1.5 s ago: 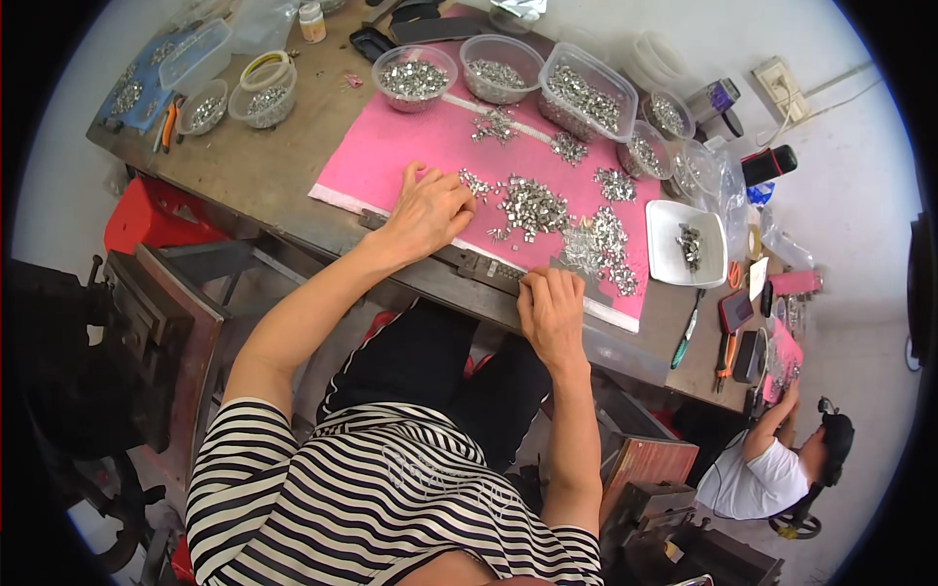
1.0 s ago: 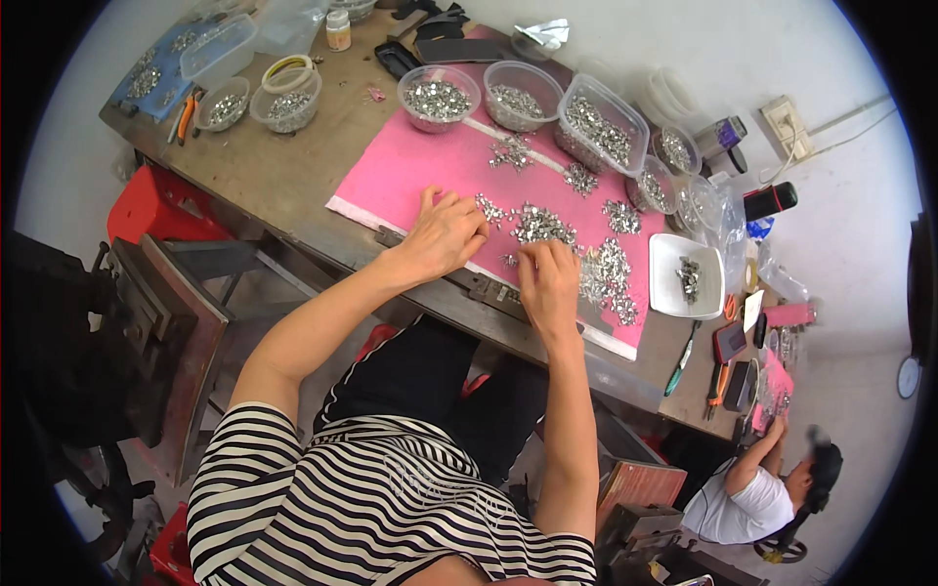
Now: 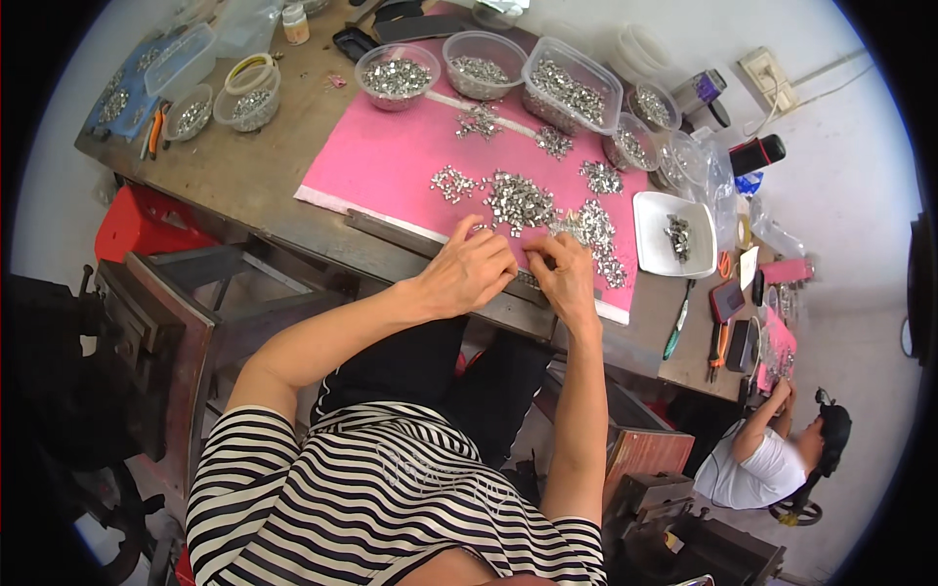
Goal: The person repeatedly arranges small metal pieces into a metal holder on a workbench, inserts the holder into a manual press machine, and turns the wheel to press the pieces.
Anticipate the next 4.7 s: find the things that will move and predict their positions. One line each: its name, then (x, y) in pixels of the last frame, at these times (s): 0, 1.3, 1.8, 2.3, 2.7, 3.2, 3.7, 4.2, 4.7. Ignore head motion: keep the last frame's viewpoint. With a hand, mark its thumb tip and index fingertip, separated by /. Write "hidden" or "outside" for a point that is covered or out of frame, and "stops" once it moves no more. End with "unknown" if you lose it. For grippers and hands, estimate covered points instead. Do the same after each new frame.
slotted metal holder: (528, 287) (527, 287) (511, 280) (507, 277) (497, 274) (494, 272) (491, 271) (502, 276) (502, 280)
left hand: (507, 277)/(506, 271) (516, 275)/(516, 259) (481, 267)/(489, 236) (484, 272)/(487, 230) (476, 261)/(475, 229) (492, 224)/(487, 216) (490, 223)/(489, 218) (489, 265)/(487, 257) (494, 268)/(492, 257)
right hand: (531, 253)/(532, 247) (547, 279)/(550, 273) (548, 283)/(549, 276) (534, 259)/(534, 250) (505, 243)/(508, 236) (505, 243)/(510, 239) (505, 268)/(508, 262) (522, 236)/(527, 235) (516, 267)/(522, 262)

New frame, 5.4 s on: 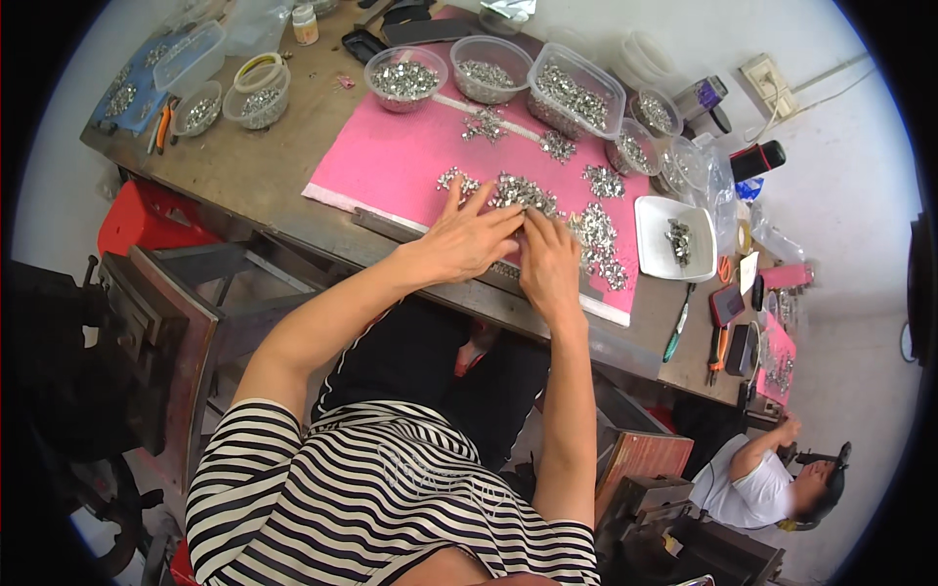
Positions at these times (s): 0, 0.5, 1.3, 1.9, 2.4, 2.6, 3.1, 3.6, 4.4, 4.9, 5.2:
left hand: (508, 246)/(517, 215) (480, 236)/(483, 229) (491, 228)/(489, 226) (488, 233)/(489, 227) (490, 235)/(490, 230) (490, 238)/(491, 233) (511, 268)/(508, 256) (512, 275)/(512, 264) (513, 244)/(512, 235) (490, 267)/(485, 258) (486, 269)/(482, 258)
right hand: (531, 243)/(529, 219) (545, 253)/(544, 245) (532, 255)/(535, 253) (519, 269)/(519, 264) (524, 249)/(520, 240) (520, 246)/(519, 240) (522, 246)/(526, 242) (528, 249)/(530, 243) (529, 244)/(531, 240) (528, 278)/(530, 272) (528, 254)/(530, 248)

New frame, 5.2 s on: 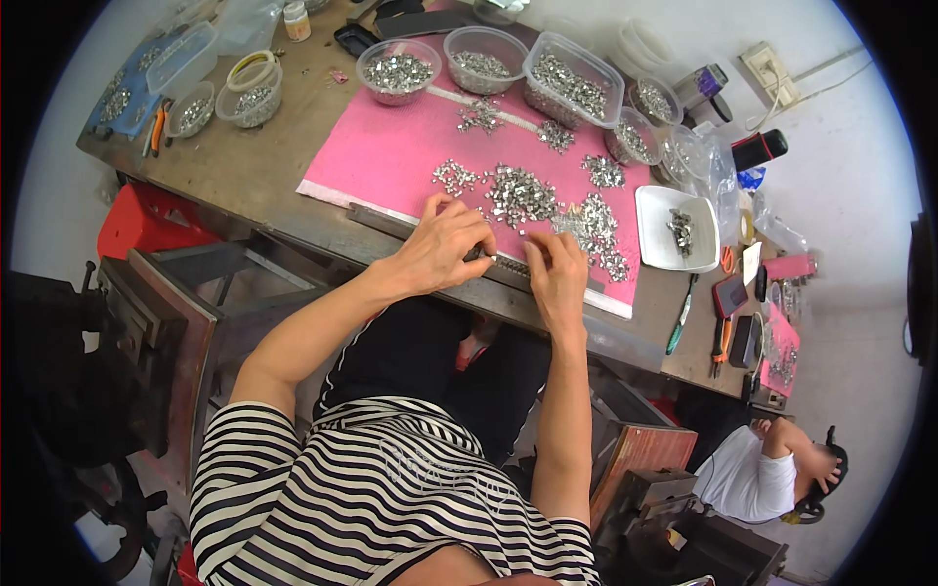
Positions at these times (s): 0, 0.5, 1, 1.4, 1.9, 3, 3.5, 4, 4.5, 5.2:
flat dark metal bar: (384, 223) (384, 223) (384, 223) (384, 223) (384, 223) (384, 223) (384, 223) (384, 223) (384, 223) (413, 234)
left hand: (485, 262)/(481, 251) (485, 262)/(485, 253) (480, 260)/(485, 250) (494, 260)/(495, 250) (506, 265)/(505, 255) (504, 245)/(514, 211) (491, 235)/(494, 227) (497, 233)/(496, 230) (526, 273)/(524, 265) (397, 237)/(396, 200)
right hand: (527, 247)/(530, 239) (537, 269)/(541, 263) (525, 271)/(531, 261) (520, 264)/(525, 255) (531, 268)/(535, 260) (537, 229)/(540, 218) (545, 240)/(545, 233) (546, 244)/(549, 240) (547, 254)/(550, 249) (543, 274)/(548, 268)

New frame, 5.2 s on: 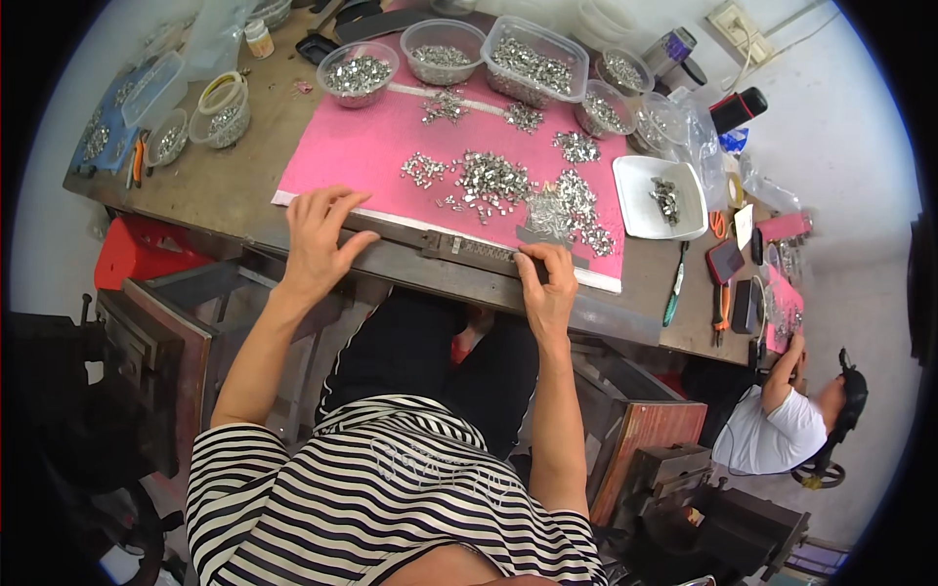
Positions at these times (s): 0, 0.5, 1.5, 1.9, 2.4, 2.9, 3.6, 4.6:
slotted metal holder: (476, 253) (487, 255) (513, 263) (484, 237) (484, 237) (481, 245) (484, 247) (502, 258)
flat dark metal bar: (378, 227) (399, 241) hidden hidden hidden hidden hidden hidden
left hand: (373, 234)/(367, 198) (381, 253)/(393, 204) (485, 270)/(491, 247) (487, 263)/(494, 238) (529, 142)/(528, 142) (507, 209)/(508, 204) (490, 238)/(488, 234) (504, 264)/(505, 258)
right hand: (525, 255)/(529, 248) (543, 250)/(547, 247) (569, 256)/(568, 252) (563, 159)/(564, 157) (556, 220)/(558, 215) (528, 266)/(531, 262) (529, 266)/(527, 258) (547, 250)/(548, 246)

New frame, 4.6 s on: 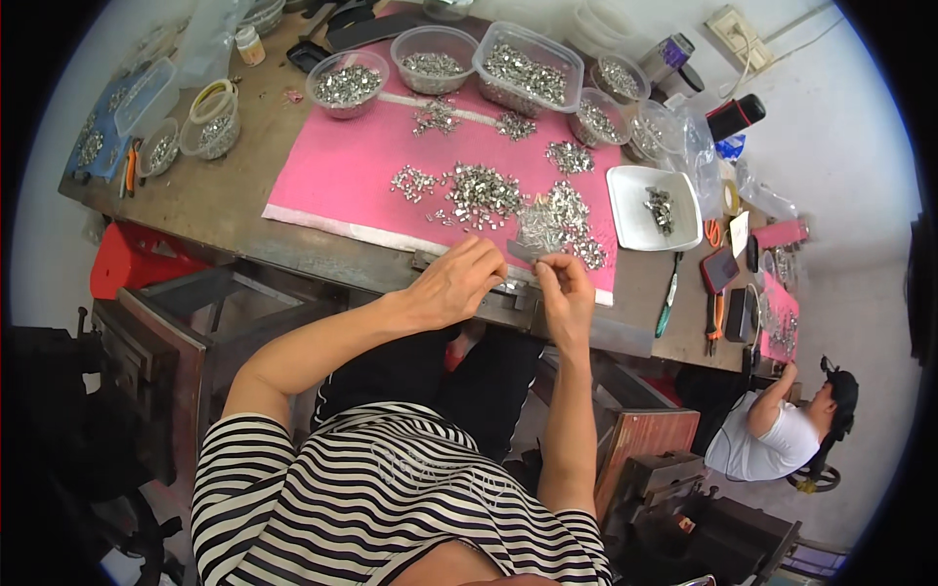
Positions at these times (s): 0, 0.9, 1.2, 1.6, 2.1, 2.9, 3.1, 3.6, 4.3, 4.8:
slotted metal holder: (488, 286) (485, 284) (484, 281) (480, 274) (462, 274) (467, 273) (469, 274) (466, 275) (488, 287) (486, 289)
left hand: (494, 279)/(496, 273) (488, 292)/(505, 268) (475, 289)/(495, 251) (476, 284)/(495, 248) (483, 193)/(485, 187) (509, 144)/(501, 137) (513, 147)/(503, 142) (507, 146)/(504, 140) (490, 275)/(486, 270) (488, 284)/(487, 277)
right hand: (538, 263)/(540, 260) (531, 283)/(534, 279) (509, 282)/(514, 278) (504, 279)/(508, 274) (512, 288)/(516, 271) (522, 283)/(523, 278) (523, 284)/(525, 279) (530, 285)/(530, 278) (545, 268)/(547, 264) (550, 270)/(552, 264)

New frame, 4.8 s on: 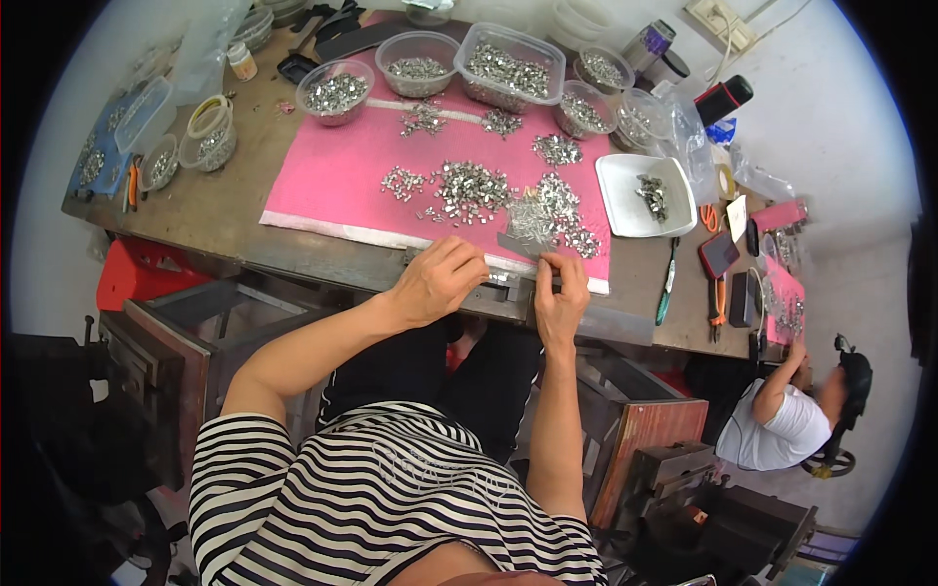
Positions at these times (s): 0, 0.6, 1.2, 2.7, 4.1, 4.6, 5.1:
left hand: (482, 278)/(480, 271) (526, 245)/(529, 243) (479, 241)/(484, 235) (484, 269)/(483, 264) (481, 271)/(484, 268) (481, 279)/(484, 272) (488, 280)/(488, 273)
right hand: (544, 262)/(546, 257) (563, 261)/(564, 256) (551, 253)/(552, 248) (508, 275)/(513, 272) (527, 269)/(528, 266) (531, 264)/(532, 257) (525, 248)/(534, 244)

